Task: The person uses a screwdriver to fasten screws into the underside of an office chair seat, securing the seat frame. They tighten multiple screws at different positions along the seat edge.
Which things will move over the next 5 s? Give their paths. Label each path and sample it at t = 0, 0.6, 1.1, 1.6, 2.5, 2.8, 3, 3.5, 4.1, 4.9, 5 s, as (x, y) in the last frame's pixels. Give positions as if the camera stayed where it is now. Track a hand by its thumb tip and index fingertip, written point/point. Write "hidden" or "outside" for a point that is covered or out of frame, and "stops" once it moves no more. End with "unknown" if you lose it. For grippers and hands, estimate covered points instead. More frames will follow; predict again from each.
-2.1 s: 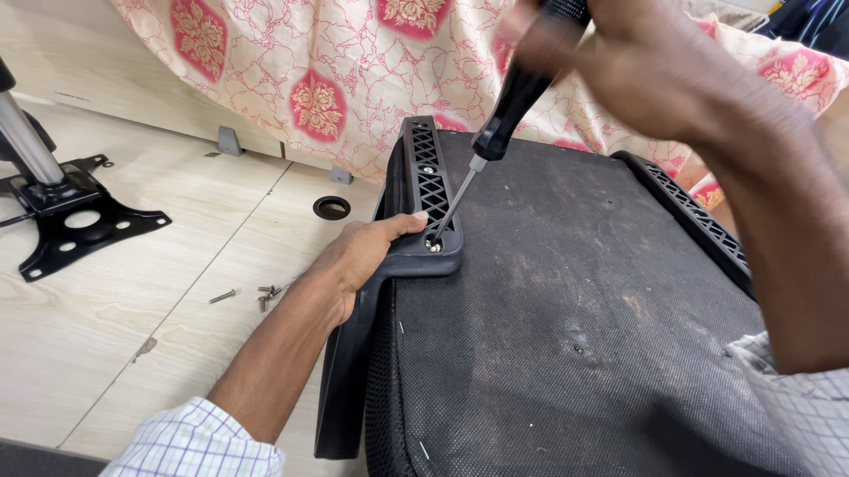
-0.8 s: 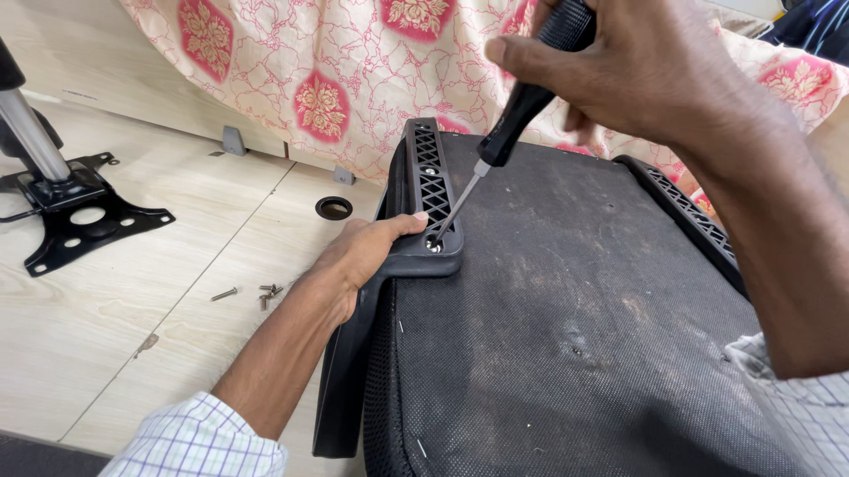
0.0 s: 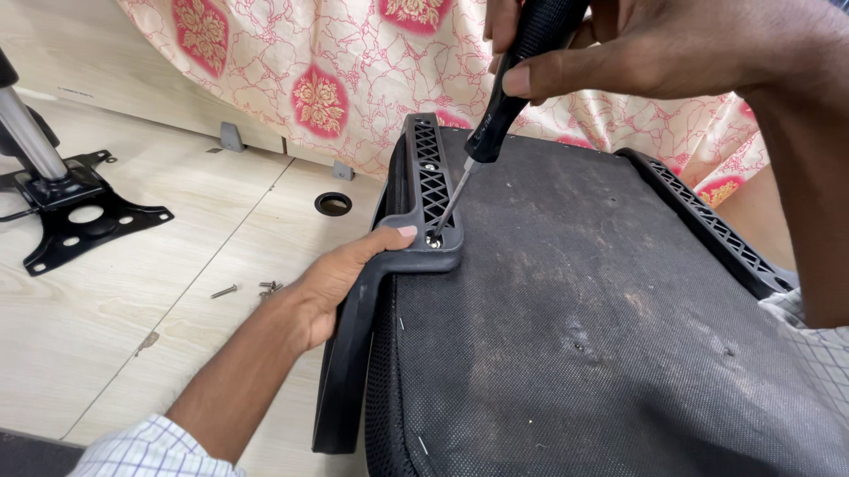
black-handled screwdriver: (497, 119) (507, 118) (503, 113) (510, 126) (514, 128) (504, 124) (496, 121) (507, 126) (521, 120) (525, 135) (518, 121)
left hand: (412, 232)/(430, 257) (411, 237)/(422, 258) (409, 233)/(419, 254) (408, 236)/(414, 254) (407, 234)/(411, 252) (406, 233)/(402, 251) (409, 234)/(403, 251) (410, 236)/(410, 250) (408, 232)/(410, 253) (410, 232)/(409, 248) (410, 231)/(405, 248)
right hand: (520, 83)/(515, 49) (519, 51)/(548, 52) (536, 29)/(529, 19) (510, 47)/(540, 31) (523, 36)/(551, 38) unknown

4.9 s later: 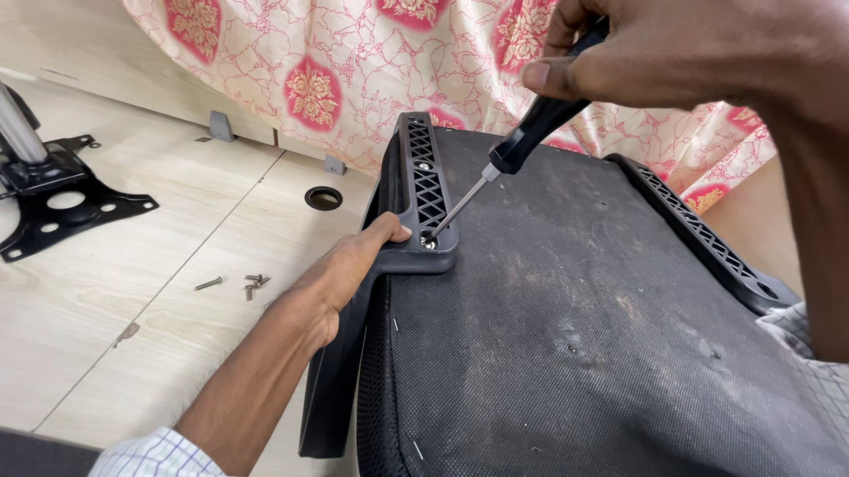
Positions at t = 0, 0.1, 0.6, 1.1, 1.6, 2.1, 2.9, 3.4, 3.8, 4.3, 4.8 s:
black-handled screwdriver: (524, 138) (518, 124) (503, 118) (512, 126) (504, 121) (508, 129) (512, 125) (512, 120) (505, 123) stops
right hand: (547, 87)/(571, 67) (547, 93)/(563, 53) (527, 99)/(517, 63) (512, 70)/(556, 54) (535, 85)/(525, 59) (503, 60)/(547, 58) (514, 97)/(527, 72) (530, 108)/(511, 34) (504, 48)/(532, 53) (542, 102)/(529, 50) (514, 74)/(531, 54)

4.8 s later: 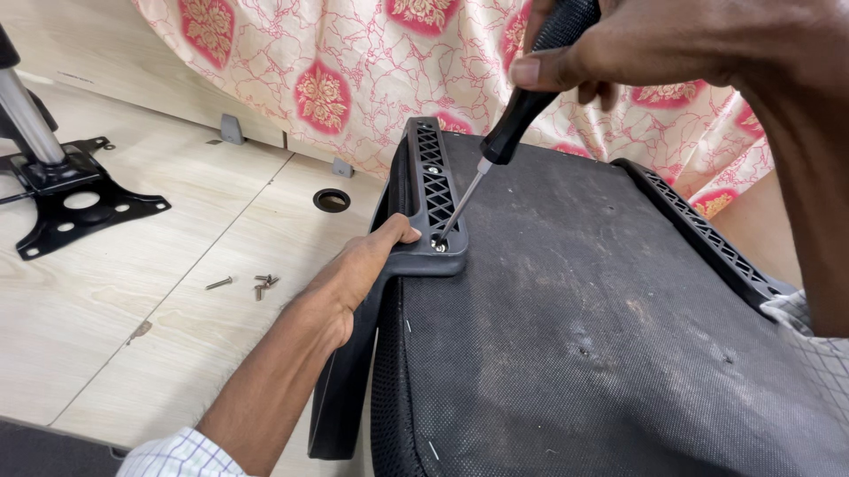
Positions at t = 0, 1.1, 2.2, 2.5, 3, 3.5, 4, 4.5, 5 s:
black-handled screwdriver: (513, 123) (483, 115) (631, 167) (667, 265) (543, 300) (451, 254) (258, 173) (158, 151) (168, 157)
chair gas lift with black mounting plate: (48, 156) (48, 156) (48, 156) (48, 156) (48, 156) (48, 156) (48, 156) (28, 170) (56, 171)
left hand: (416, 232)/(409, 254) (415, 230)/(404, 250) (372, 240)/(363, 279) (382, 219)/(364, 255) (374, 178)/(348, 223) (322, 183)/(322, 217) (85, 164)/outside (53, 123)/(11, 117) (69, 101)/(19, 105)
right hand: (522, 76)/(538, 56) (496, 85)/(490, 71) (685, 59)/(680, 56) (628, 194)/(614, 150) (502, 313)/(492, 255) (408, 270)/(405, 204) (208, 201)/(216, 125) (107, 183)/(129, 114) (119, 177)/(146, 125)

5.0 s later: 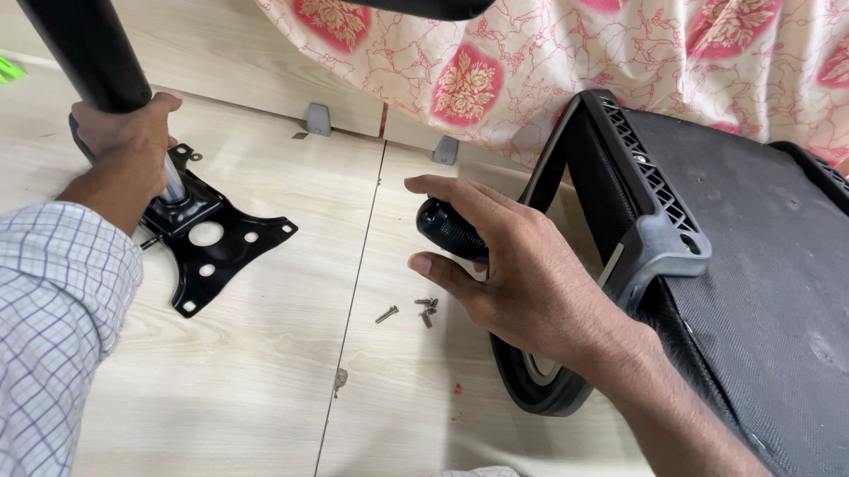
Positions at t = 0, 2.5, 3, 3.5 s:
black-handled screwdriver: (462, 236) hidden outside outside
chair gas lift with black mounting plate: (168, 186) (783, 163) outside outside
left hand: (178, 102)/(119, 111) outside outside outside

